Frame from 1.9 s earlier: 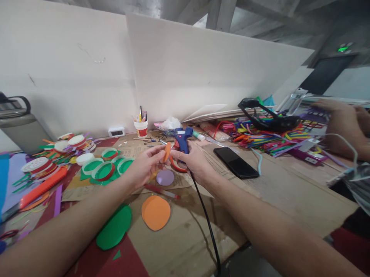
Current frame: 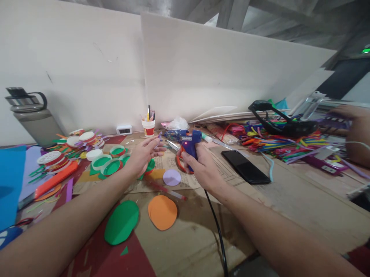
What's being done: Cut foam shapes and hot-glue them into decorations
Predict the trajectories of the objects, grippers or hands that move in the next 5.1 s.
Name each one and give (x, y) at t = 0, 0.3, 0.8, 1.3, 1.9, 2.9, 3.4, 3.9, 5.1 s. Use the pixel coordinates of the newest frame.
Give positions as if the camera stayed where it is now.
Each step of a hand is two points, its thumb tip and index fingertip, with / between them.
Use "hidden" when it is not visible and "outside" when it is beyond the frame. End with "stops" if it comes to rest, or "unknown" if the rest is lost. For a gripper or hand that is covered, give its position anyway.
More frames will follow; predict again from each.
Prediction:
blue hot glue gun: (187, 142) (187, 141) (187, 141) (187, 142) (187, 141) (185, 143) (185, 143) (186, 142) (197, 139)
right hand: (181, 152)/(183, 150) (182, 152)/(182, 150) (182, 152)/(181, 149) (182, 153)/(181, 151) (182, 152)/(182, 150) (180, 155)/(180, 154) (178, 156)/(178, 154) (181, 155)/(182, 154) (184, 147)/(190, 146)

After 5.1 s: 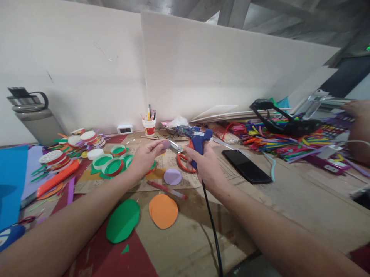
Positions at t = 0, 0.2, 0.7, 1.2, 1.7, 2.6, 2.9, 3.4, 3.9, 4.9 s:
purple and orange foam disc: (164, 145) (170, 144) (177, 148) (178, 148) (178, 150) (177, 152) (177, 152) (178, 153) (178, 154) (180, 150)
left hand: (168, 143)/(170, 141) (173, 147)/(176, 141) (178, 152)/(184, 146) (180, 153)/(185, 146) (179, 154)/(185, 148) (179, 151)/(177, 154) (179, 152)/(179, 155) (180, 151)/(181, 152) (180, 152)/(182, 154) (182, 156)/(184, 156)
right hand: (185, 146)/(191, 145) (191, 141)/(197, 140) (181, 148)/(190, 146) (180, 150)/(190, 146) (179, 150)/(189, 146) (180, 149)/(188, 146) (179, 150)/(188, 147) (180, 149)/(187, 147) stops

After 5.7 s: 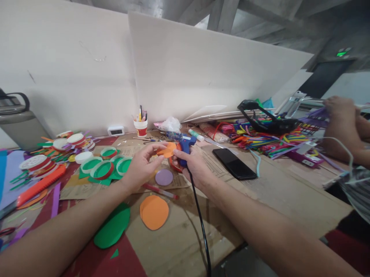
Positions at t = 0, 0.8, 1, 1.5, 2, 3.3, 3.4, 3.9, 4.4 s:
purple and orange foam disc: (168, 150) (161, 157) (164, 158) (162, 167) (156, 208) (153, 210) stops
purple and orange foam disc: (164, 177) (164, 177) (164, 177) (164, 177) (164, 177) (168, 161) (169, 157) (164, 157) (168, 158)
left hand: (166, 155)/(168, 151) (161, 149)/(159, 152) (166, 152)/(164, 152) (171, 157)/(166, 161) (171, 210)/(164, 208) (167, 151)/(169, 157) (165, 149)/(167, 152) (174, 164)/(169, 150) (174, 162)/(174, 148)
right hand: (172, 149)/(177, 148) (178, 141)/(180, 147) (181, 139)/(183, 144) (180, 144)/(182, 145) (181, 145)/(183, 146) (173, 149)/(181, 147) (175, 147)/(183, 145) (169, 153)/(175, 153) (169, 151)/(176, 151)

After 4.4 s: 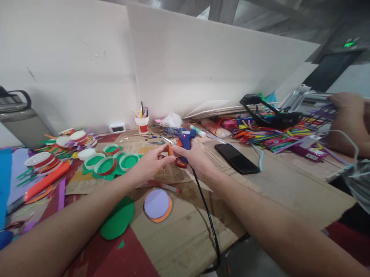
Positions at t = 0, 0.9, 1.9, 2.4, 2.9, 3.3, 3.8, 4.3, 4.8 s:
purple and orange foam disc: (171, 152) (169, 150) (166, 150) (168, 148) (169, 148) (165, 147) (149, 136) (148, 134) (147, 134)
left hand: (176, 156)/(176, 143) (176, 155)/(172, 139) (168, 143)/(173, 153) (174, 155)/(171, 136) (173, 154)/(171, 137) (169, 153)/(169, 141) (154, 139)/(152, 130) (152, 138)/(148, 129) (152, 139)/(148, 127)
right hand: (171, 145)/(178, 146) (169, 148)/(175, 144) (166, 154)/(176, 145) (169, 148)/(177, 145) (169, 149)/(178, 143) (173, 141)/(179, 141) (176, 138)/(177, 141) (173, 143)/(173, 146) (173, 146)/(174, 148)

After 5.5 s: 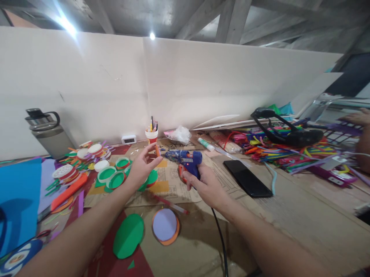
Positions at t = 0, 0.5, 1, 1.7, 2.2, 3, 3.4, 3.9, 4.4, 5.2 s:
blue hot glue gun: (189, 161) (190, 160) (194, 159) (199, 155) (192, 160) (194, 160) (192, 161) (196, 160) (195, 160) (204, 153)
purple and orange foam disc: (158, 151) (158, 151) (158, 156) (164, 162) (169, 176) (174, 169) (174, 169) (173, 168) (177, 170) (171, 167)
left hand: (162, 156)/(158, 143) (163, 158)/(159, 144) (158, 155)/(161, 149) (162, 152)/(170, 161) (170, 164)/(176, 174) (168, 161)/(174, 171) (171, 161)/(178, 164) (177, 166)/(176, 162) (185, 180)/(179, 159) (175, 169)/(177, 160)
right hand: (183, 170)/(184, 171) (183, 170)/(184, 171) (186, 165)/(189, 166) (185, 161)/(191, 159) (178, 173)/(183, 165) (179, 169)/(186, 166) (176, 172)/(182, 168) (181, 166)/(185, 165) (178, 169)/(186, 165) (194, 155)/(193, 157)

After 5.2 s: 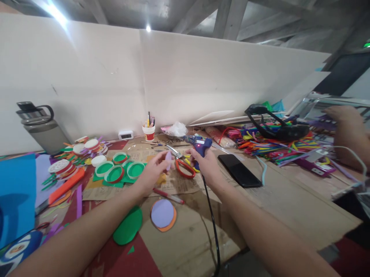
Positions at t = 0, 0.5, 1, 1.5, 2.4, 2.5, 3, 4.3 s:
blue hot glue gun: (199, 146) (204, 146) (202, 152) (200, 155) (203, 165) stops
purple and orange foam disc: (162, 213) (162, 213) (162, 213) (162, 213) (156, 195) (160, 173) (169, 165) (161, 166)
purple and orange foam disc: (168, 160) (160, 159) (159, 158) (152, 161) (137, 169) (139, 172) (141, 173) (147, 178)
stack of orange foam discs: (169, 223) (169, 223) (169, 223) (169, 223) (154, 208) (151, 180) (158, 169) (155, 171)
left hand: (172, 162)/(174, 154) (167, 154)/(168, 153) (166, 152)/(166, 152) (159, 161)/(155, 156) (140, 164)/(139, 163) (143, 165)/(143, 164) (144, 167)/(142, 166) (151, 175)/(150, 169)
right hand: (190, 148)/(190, 151) (196, 151)/(199, 152) (195, 152)/(202, 145) (198, 156)/(210, 146) (157, 202)/(155, 195) (157, 178)/(156, 172) (162, 166)/(163, 160) (158, 181)/(151, 166)

